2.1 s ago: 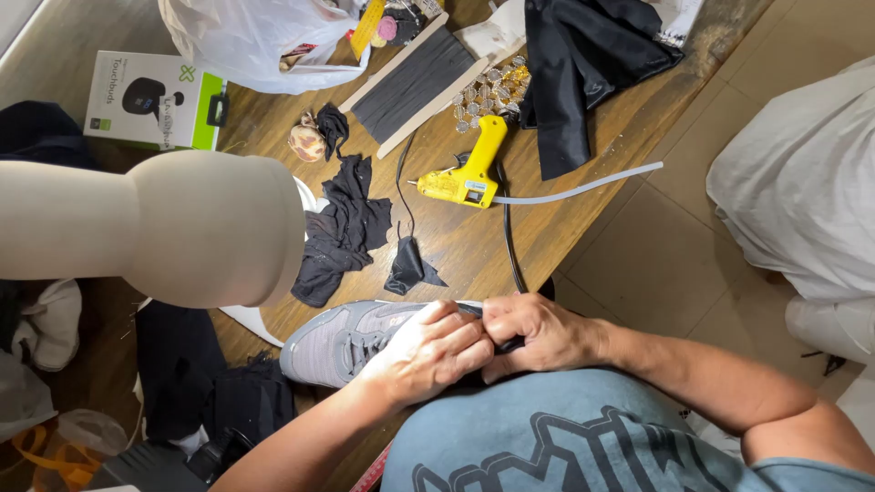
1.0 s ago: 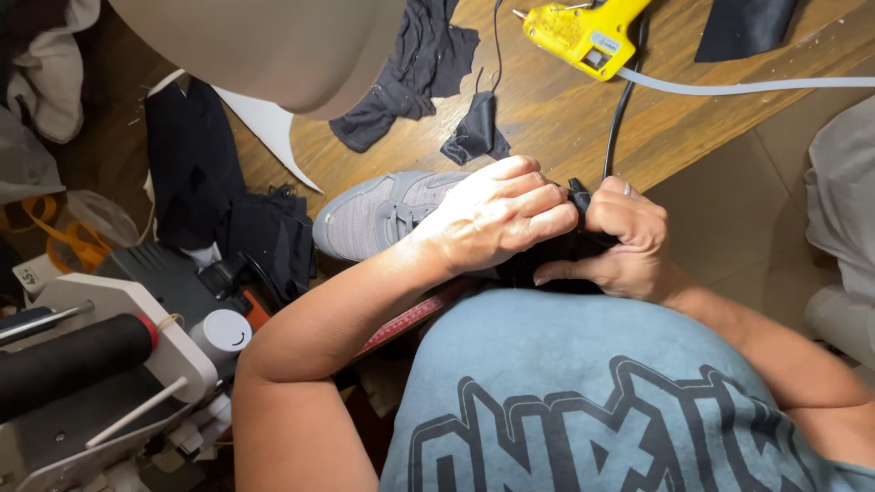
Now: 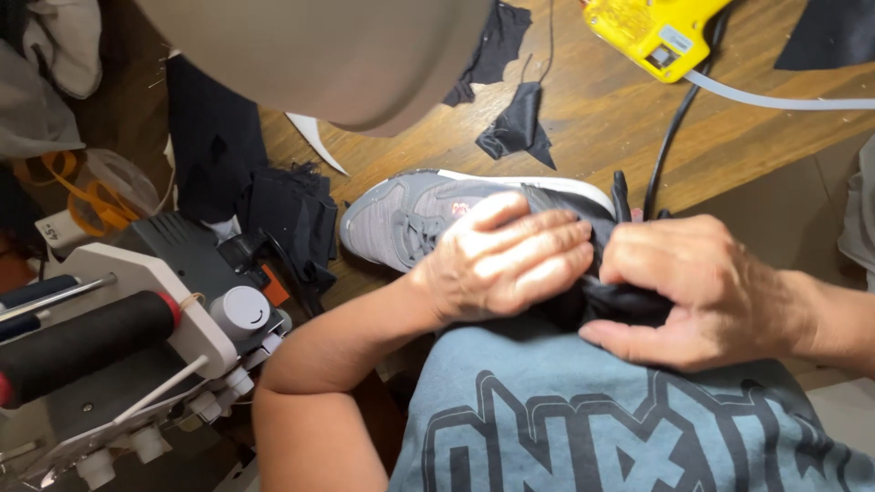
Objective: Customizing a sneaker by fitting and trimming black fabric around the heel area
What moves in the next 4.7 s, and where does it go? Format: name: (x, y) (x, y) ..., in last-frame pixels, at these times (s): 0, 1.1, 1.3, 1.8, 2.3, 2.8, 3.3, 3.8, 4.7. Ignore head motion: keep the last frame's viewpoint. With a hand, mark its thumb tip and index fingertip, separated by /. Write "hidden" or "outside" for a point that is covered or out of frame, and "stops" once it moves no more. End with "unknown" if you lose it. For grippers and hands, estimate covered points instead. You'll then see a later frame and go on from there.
gray sneaker with white sole: (451, 221) (434, 240) (506, 281) (425, 257) (447, 246) (466, 275) (468, 280) (470, 288) (465, 292)
black satin fabric piece: (602, 267) (601, 276) (591, 246) (579, 241) (536, 176) (538, 176) (551, 167) (561, 177) (560, 175)
left hand: (574, 261)/(584, 253) (558, 245)/(572, 234) (542, 222)/(570, 209) (521, 226)/(550, 219) (514, 165)/(550, 144) (503, 182)/(515, 182) (521, 233)/(508, 218) (513, 229)/(522, 231) (544, 239)/(510, 227)
right hand: (582, 332)/(615, 289) (597, 362)/(610, 273) (592, 297)/(614, 223) (594, 233)/(592, 193) (504, 274)/(502, 218) (557, 184)/(542, 188) (519, 268)/(568, 229) (541, 234)/(594, 254) (556, 240)/(610, 264)

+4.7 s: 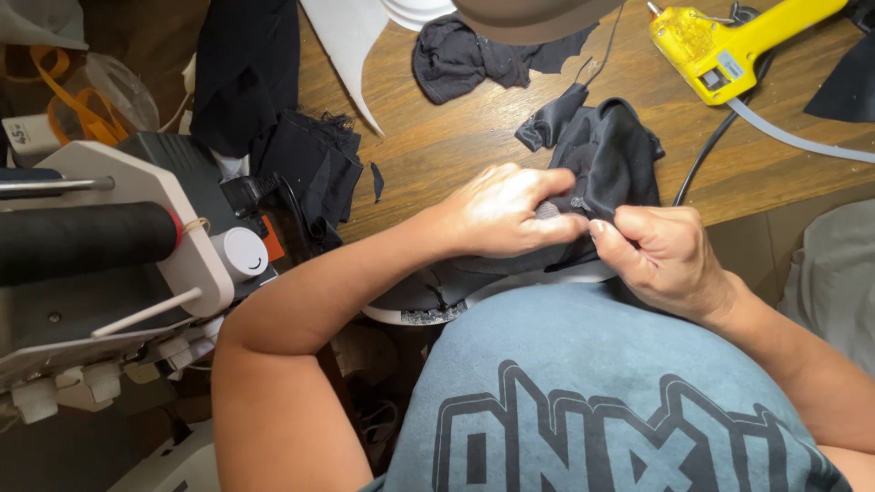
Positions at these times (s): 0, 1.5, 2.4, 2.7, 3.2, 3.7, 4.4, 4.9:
gray sneaker with white sole: (492, 267) (517, 270) (512, 265) (496, 265) (500, 269) (496, 242) (516, 236) (477, 218)
black satin fabric piece: (612, 164) (618, 180) (618, 173) (611, 167) (624, 164) (643, 185) (657, 178) (643, 189)
left hand: (585, 223)/(548, 211) (588, 249)/(582, 236) (608, 251)/(571, 232) (595, 247)/(556, 237) (633, 273)/(566, 203) (583, 253)/(550, 230) (584, 261)/(567, 202) (596, 216)/(564, 203)
right hand: (597, 226)/(645, 257) (643, 267)/(702, 304) (616, 249)/(677, 257) (627, 246)/(679, 274) (621, 235)/(634, 217) (620, 269)/(658, 280) (641, 260)/(676, 270) (647, 242)/(701, 166)

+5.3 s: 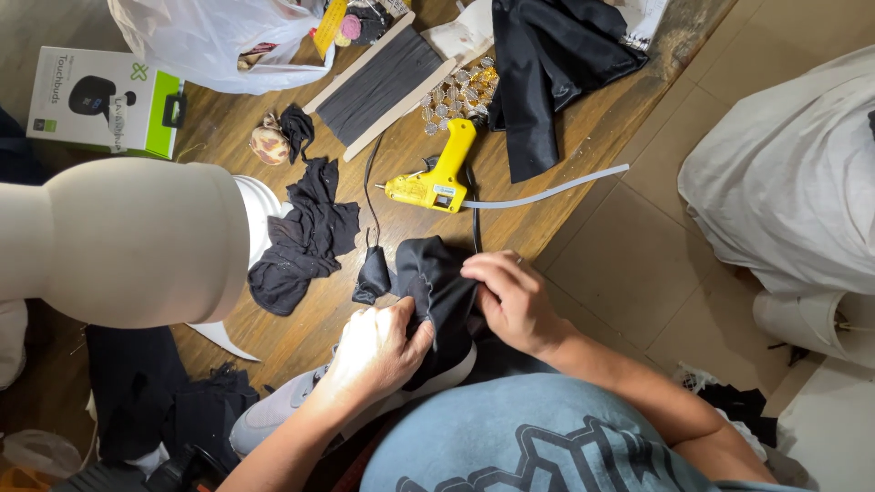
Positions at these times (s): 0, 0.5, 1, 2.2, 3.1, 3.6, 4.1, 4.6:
gray sneaker with white sole: (349, 385) (359, 394) (353, 392) (329, 394) (343, 380) stops
black satin fabric piece: (437, 294) (432, 282) (422, 276) (435, 287) (452, 286) (452, 300) (455, 306) (438, 281)
left hand: (435, 321)/(407, 330) (440, 309)/(412, 328) (436, 322)/(415, 329) (454, 354)/(423, 362) (459, 343)/(432, 348) (443, 323)/(417, 349) (433, 321)/(413, 345) (430, 290)/(419, 326)
right hand: (478, 278)/(462, 272) (463, 288)/(450, 268) (415, 323)/(460, 314) (486, 341)/(501, 325) (478, 343)/(514, 337) (480, 331)/(515, 345) (485, 330)/(519, 344) (457, 317)/(466, 303)

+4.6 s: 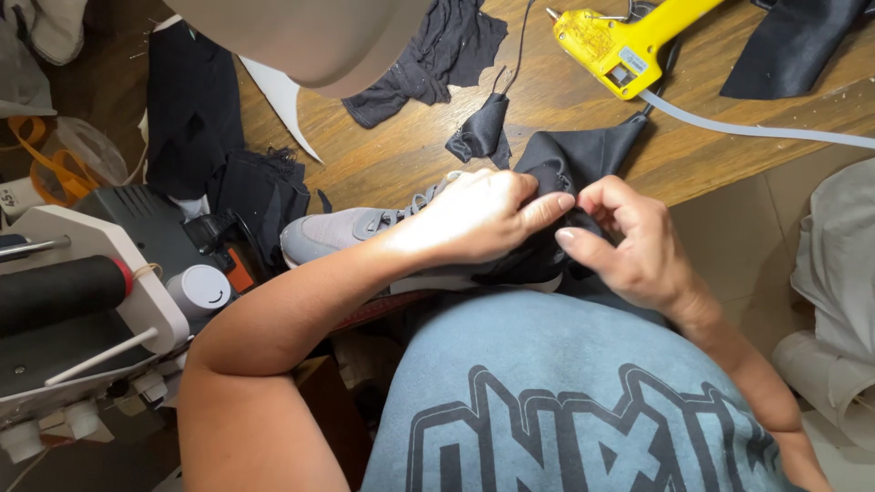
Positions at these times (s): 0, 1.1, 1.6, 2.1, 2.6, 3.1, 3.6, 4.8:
gray sneaker with white sole: (417, 239) (603, 247) (576, 272) (486, 241) (393, 212) (389, 225) (371, 250) (369, 263)
black satin fabric piece: (571, 184) (806, 168) (745, 208) (647, 182) (550, 182) (554, 191) (519, 191) (509, 205)
left hand: (569, 193)/(522, 222) outside outside outside (515, 178)/(505, 126) (528, 214)/(495, 198) (505, 270)/(465, 265) (486, 267)/(452, 271)
right hand: (568, 234)/(583, 222) (622, 147)/(630, 151) (553, 175)/(563, 175) (507, 179)/(520, 177) (552, 174)/(543, 193) (533, 217)/(559, 244) (532, 261)/(547, 260) (550, 237)/(584, 271)

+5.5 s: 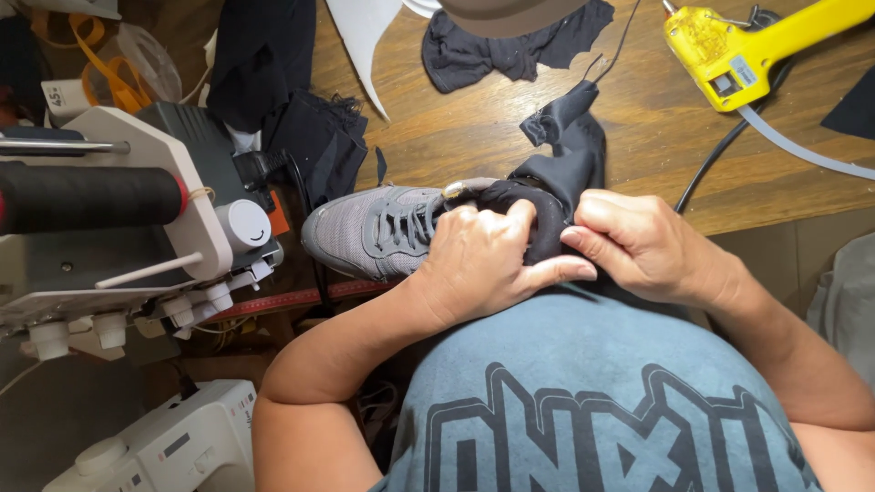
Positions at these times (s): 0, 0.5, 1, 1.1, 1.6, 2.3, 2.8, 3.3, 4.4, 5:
gray sneaker with white sole: (427, 232) (420, 232) (415, 232) (413, 233) (406, 228) (408, 225) (431, 248) (459, 258) (467, 264) (455, 264)
black satin fabric piece: (574, 178) (566, 204) (557, 208) (556, 209) (543, 197) (567, 221) (594, 246) (543, 225) (621, 265) (621, 282)
left hand: (584, 272)/(516, 238) (562, 248)/(511, 259) (545, 262)/(498, 269) (543, 266)/(496, 271) (538, 246)/(497, 202) (546, 245)/(532, 202) (523, 218)/(508, 162) (534, 201)/(524, 175) (578, 227)/(591, 214) (575, 269)/(594, 243)
right hand: (568, 230)/(590, 244) (588, 214)/(605, 251) (584, 232)/(606, 270) (586, 237)/(607, 273) (536, 253)/(546, 178) (552, 223)/(540, 201) (582, 177)/(575, 180) (557, 209)/(609, 194) (627, 232)/(620, 223) (632, 272)/(643, 245)

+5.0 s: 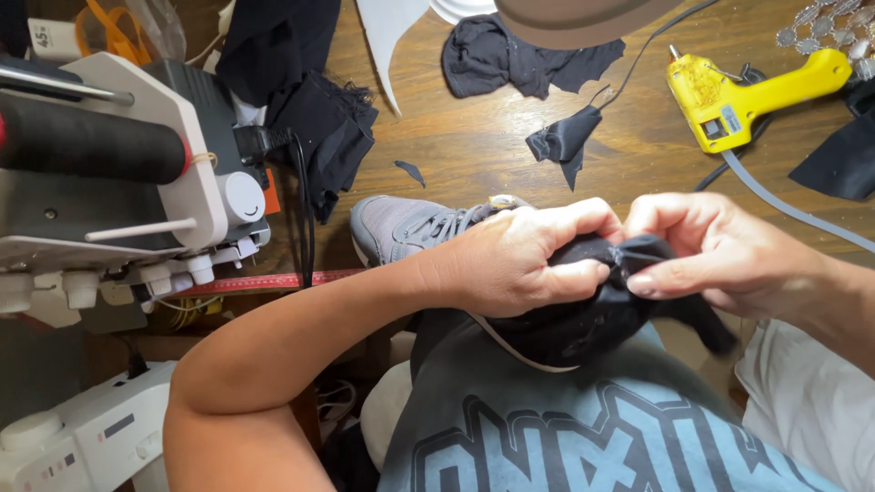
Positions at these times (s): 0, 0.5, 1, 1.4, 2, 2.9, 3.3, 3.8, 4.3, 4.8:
gray sneaker with white sole: (472, 260) (473, 250) (461, 230) (457, 214) (468, 196) (463, 185) (448, 194) (458, 201) (456, 196) (462, 186)
black satin fabric piece: (629, 294) (630, 311) (599, 315) (596, 303) (604, 288) (616, 192) (603, 205) (606, 224) (601, 226) (603, 265)
left hand: (595, 275)/(610, 254) (605, 297)/(613, 276) (576, 301)/(594, 283) (568, 285)/(577, 272) (572, 275)/(578, 259) (580, 270)/(581, 183) (565, 263)/(555, 235) (502, 181)/(503, 154) (533, 209)/(534, 174) (536, 193)/(535, 174)
right hand: (639, 285)/(652, 262) (642, 278)/(684, 294) (619, 285)/(642, 309) (621, 276)/(623, 308) (626, 267)/(644, 294) (618, 237)/(619, 215) (577, 215)/(585, 208) (549, 176)/(544, 163) (551, 199)/(548, 180) (562, 169)/(561, 178)

